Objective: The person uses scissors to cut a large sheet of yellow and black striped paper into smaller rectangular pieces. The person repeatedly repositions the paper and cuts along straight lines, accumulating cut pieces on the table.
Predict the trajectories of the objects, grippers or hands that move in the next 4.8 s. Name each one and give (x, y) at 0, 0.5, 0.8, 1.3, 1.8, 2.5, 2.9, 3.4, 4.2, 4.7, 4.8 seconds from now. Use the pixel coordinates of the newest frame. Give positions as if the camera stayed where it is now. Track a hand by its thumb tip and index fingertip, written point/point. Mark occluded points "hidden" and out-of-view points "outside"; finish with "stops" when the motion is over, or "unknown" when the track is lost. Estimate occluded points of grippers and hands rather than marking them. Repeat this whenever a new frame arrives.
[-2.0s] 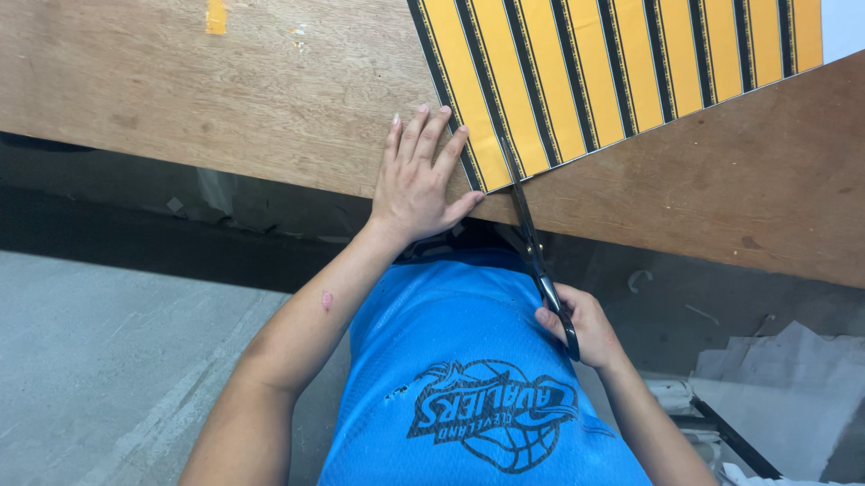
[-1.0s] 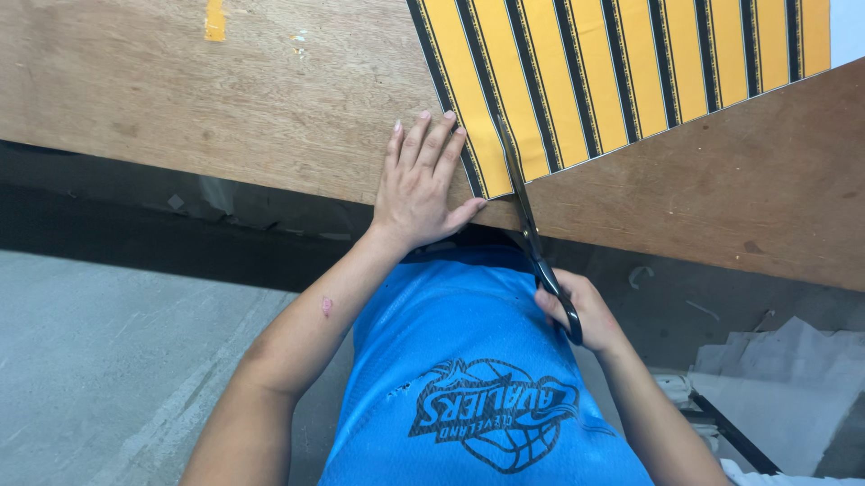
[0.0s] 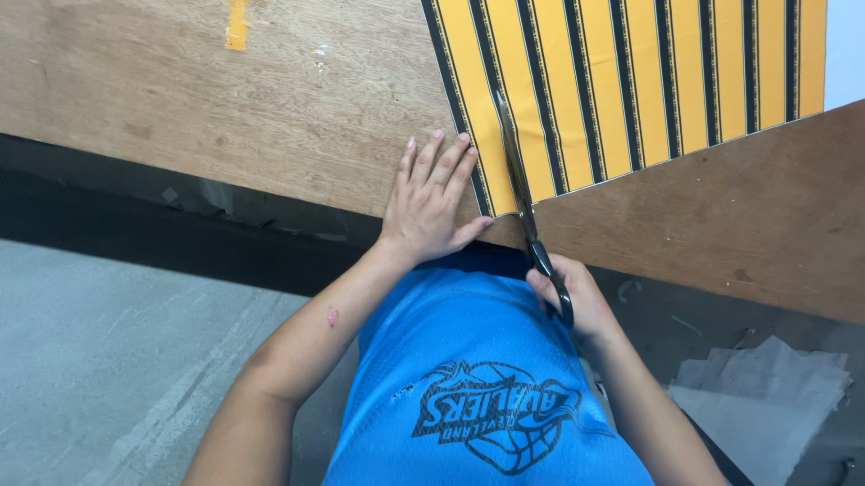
large black-handled scissors: (527, 213) (520, 196) (519, 185) (512, 150) (512, 147) (498, 94) (497, 97) (492, 88) (487, 47) (479, 20) (480, 24)
large yellow and black striped sheet: (629, 85) (629, 75) (628, 64) (627, 54) (627, 45) (622, 24) (617, 10) (627, 14) outside outside outside
left hand: (487, 219)/(470, 148) (484, 215)/(469, 143) (484, 214)/(468, 141) (485, 215)/(469, 142) (486, 215)/(471, 142) (483, 212)/(466, 139) (481, 195)/(466, 130) (451, 64)/outside (453, 59)/outside stops
right hand: (528, 274)/(540, 291) (514, 255)/(529, 273) (520, 244)/(532, 265) (512, 205)/(516, 226) (510, 202)/(524, 227) (503, 149)/(515, 180) (497, 156)/(512, 183) (491, 144)/(509, 176) (485, 110)/(501, 143) (472, 83)/(489, 116) (471, 89)/(489, 119)

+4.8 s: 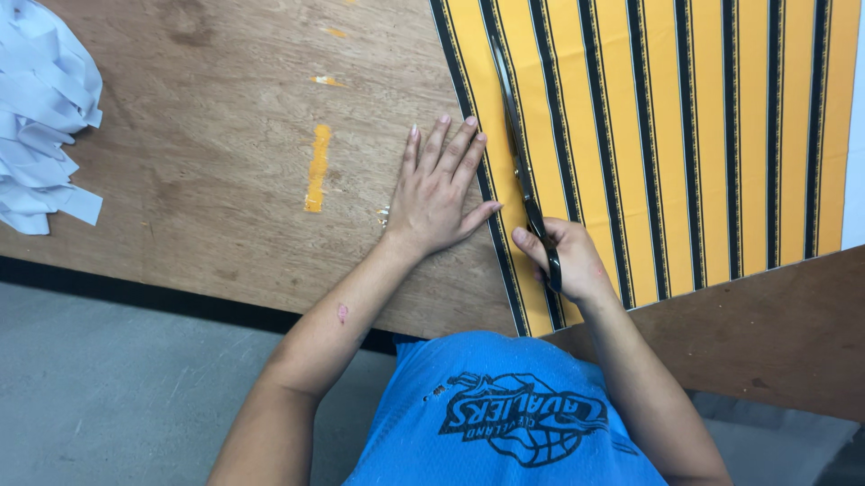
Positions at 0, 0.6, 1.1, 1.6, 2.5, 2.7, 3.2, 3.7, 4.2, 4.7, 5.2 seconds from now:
large black-handled scissors: (523, 171) (520, 130) (515, 119) (513, 102) (505, 61) (498, 27) (497, 12) outside outside outside outside
large yellow and black striped sheet: (653, 149) (657, 142) (654, 136) (652, 124) (652, 112) (651, 108) (654, 103) (652, 97) (654, 94) (649, 90) (653, 84)
left hand: (497, 205)/(479, 133) (498, 203)/(479, 130) (492, 200)/(477, 129) (466, 30)/outside (464, 33)/outside (463, 30)/outside (464, 28)/outside stops
right hand: (515, 232)/(531, 254) (518, 188)/(530, 216) (503, 184)/(522, 209) (511, 159)/(523, 193) (501, 119)/(516, 159) (492, 86)/(510, 130) (492, 69)/(508, 115) (478, 24)/(501, 75) (480, 1)/(500, 62) outside/(493, 21) outside/(493, 10)

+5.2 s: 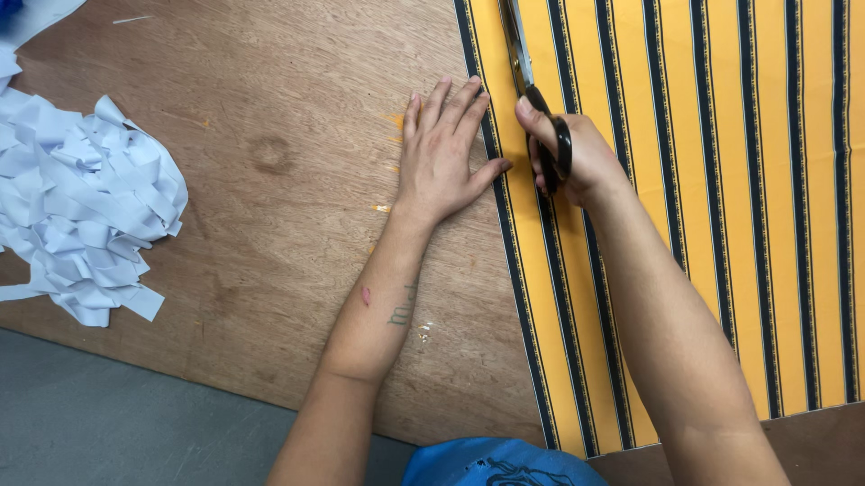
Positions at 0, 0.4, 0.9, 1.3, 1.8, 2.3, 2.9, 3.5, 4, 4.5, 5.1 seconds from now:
large black-handled scissors: (523, 72) (520, 52) (520, 41) (517, 37) (517, 31) (647, 276) (840, 431) outside (842, 426) (819, 441) (653, 473)
large yellow and black striped sheet: (687, 209) (688, 207) (687, 208) (687, 206) (683, 205) (738, 201) (738, 201) (738, 201) (722, 187) (703, 239) (697, 277)
narrow yellow and black strip: hidden hidden hidden hidden hidden (522, 184) (560, 327) outside hidden hidden hidden
left hand: (506, 167)/(483, 96) (506, 166)/(481, 96) (508, 167)/(483, 95) (508, 169)/(483, 95) (509, 168)/(483, 95) (512, 153)/(506, 139) (549, 351)/(563, 313) outside (656, 396)/(672, 366) (604, 397)/(601, 353) (597, 387)/(594, 345)
right hand: (521, 103)/(540, 154) (508, 78)/(531, 129) (507, 61)/(529, 115) (497, 60)/(526, 105) (493, 47)/(522, 89) (640, 345)/(647, 360) (772, 435)/(764, 446) (796, 439)/(784, 449) (771, 425)/(767, 433) (739, 447)/(738, 451) outside

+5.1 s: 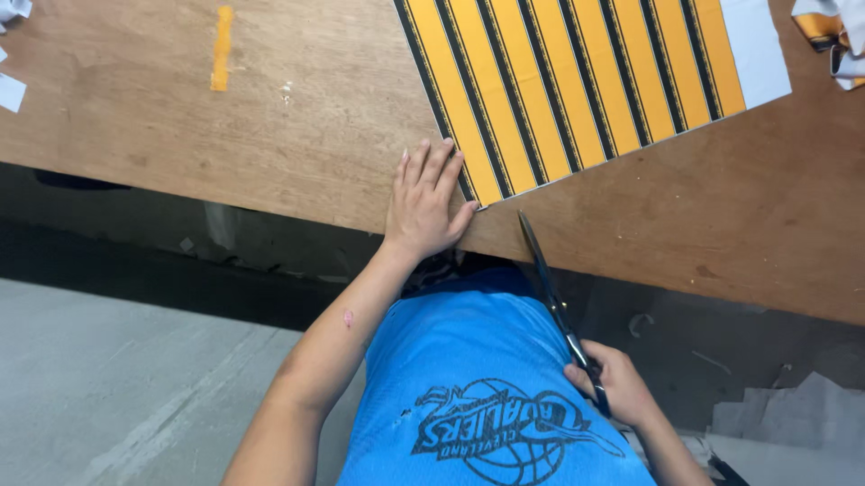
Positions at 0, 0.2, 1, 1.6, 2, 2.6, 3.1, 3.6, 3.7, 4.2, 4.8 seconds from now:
large black-handled scissors: (558, 308) (535, 265) (530, 259) (528, 243) (522, 218) (523, 217) (509, 176) (506, 168) (505, 170) (496, 128) (492, 119)
large yellow and black striped sheet: (581, 81) (596, 88) (604, 94) (606, 92) (606, 84) (606, 81) (600, 70) (599, 63) (599, 63) (597, 49) (600, 42)
right hand: (562, 362)/(571, 363) (540, 327)/(553, 333) (535, 317)/(544, 326) (534, 300)/(546, 312) (526, 274)/(539, 291) (522, 273)/(541, 290) (515, 227)/(529, 250) (506, 222)/(520, 243) (504, 226)/(521, 244) (506, 185)/(519, 211) (493, 174)/(506, 195)

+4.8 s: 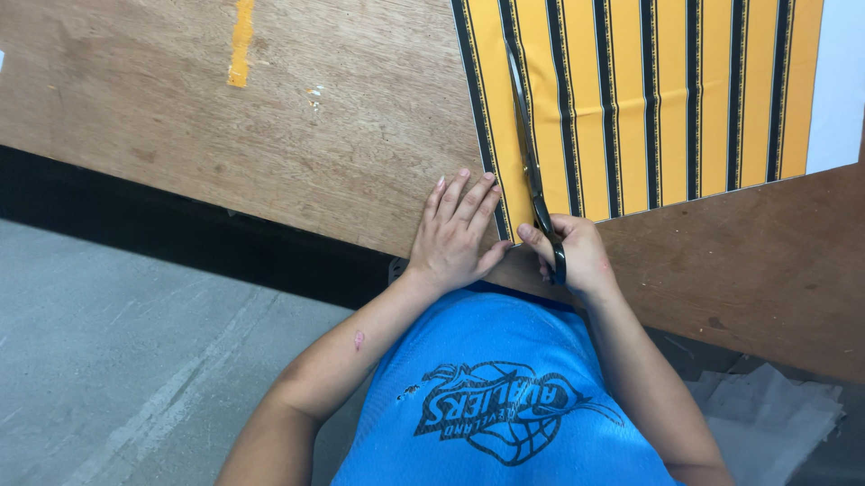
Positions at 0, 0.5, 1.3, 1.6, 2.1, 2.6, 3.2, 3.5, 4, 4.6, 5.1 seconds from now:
large black-handled scissors: (531, 169) (524, 168) (524, 151) (524, 138) (517, 96) (515, 90) (507, 30) (502, 31) outside outside outside
large yellow and black striped sheet: (653, 105) (650, 96) (647, 89) (648, 79) (645, 63) (645, 53) (643, 32) (642, 23) (633, 1) outside outside
left hand: (504, 246)/(495, 187) (486, 134)/(472, 65) (488, 128)/(472, 54) (486, 125)/(472, 51) (486, 122)/(472, 47) (485, 119)/(471, 45) (484, 115)/(469, 41) (477, 107)/(464, 39) outside stops
right hand: (524, 227)/(533, 247) (521, 226)/(534, 251) (512, 211)/(530, 234) (519, 198)/(531, 224) (509, 159)/(522, 187) (505, 152)/(516, 180) (500, 85)/(513, 124) (488, 95)/(504, 128) (483, 56)/(497, 99) (475, 44)/(497, 82) outside/(490, 20)

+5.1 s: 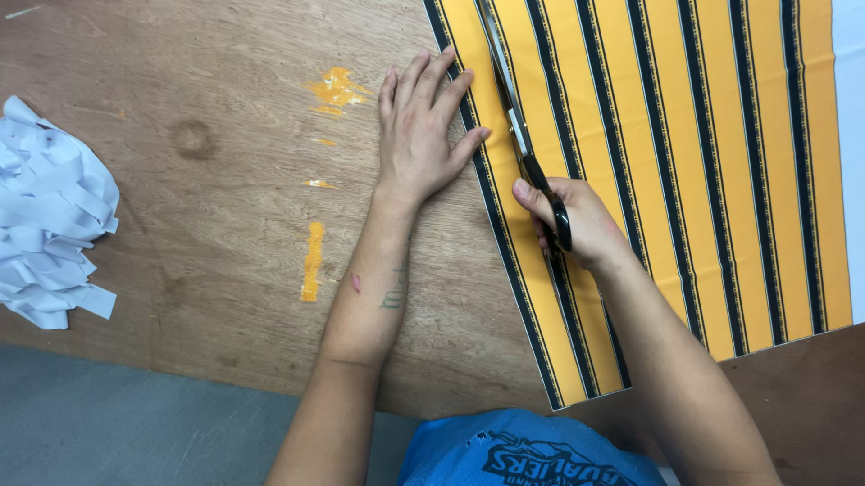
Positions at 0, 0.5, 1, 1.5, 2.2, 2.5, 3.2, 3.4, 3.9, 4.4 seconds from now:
large black-handled scissors: (519, 131) (513, 130) (506, 105) (496, 79) (482, 44) (476, 33) outside outside outside outside
large yellow and black striped sheet: (669, 184) (667, 182) (660, 171) (658, 170) (652, 160) (647, 155) (643, 144) (641, 143) stops
left hand: (485, 134)/(468, 74) (484, 135)/(468, 74) (481, 135)/(464, 76) (477, 135)/(460, 76) (478, 136)/(459, 77) stops
right hand: (516, 186)/(535, 222) (505, 181)/(527, 216) (502, 154)/(525, 194) (494, 130)/(518, 171) (485, 90)/(508, 139) (478, 79)/(503, 126) (460, 28)/(489, 83) (456, 22)/(487, 77) (449, 17)/(479, 71) (438, 6)/(479, 48)

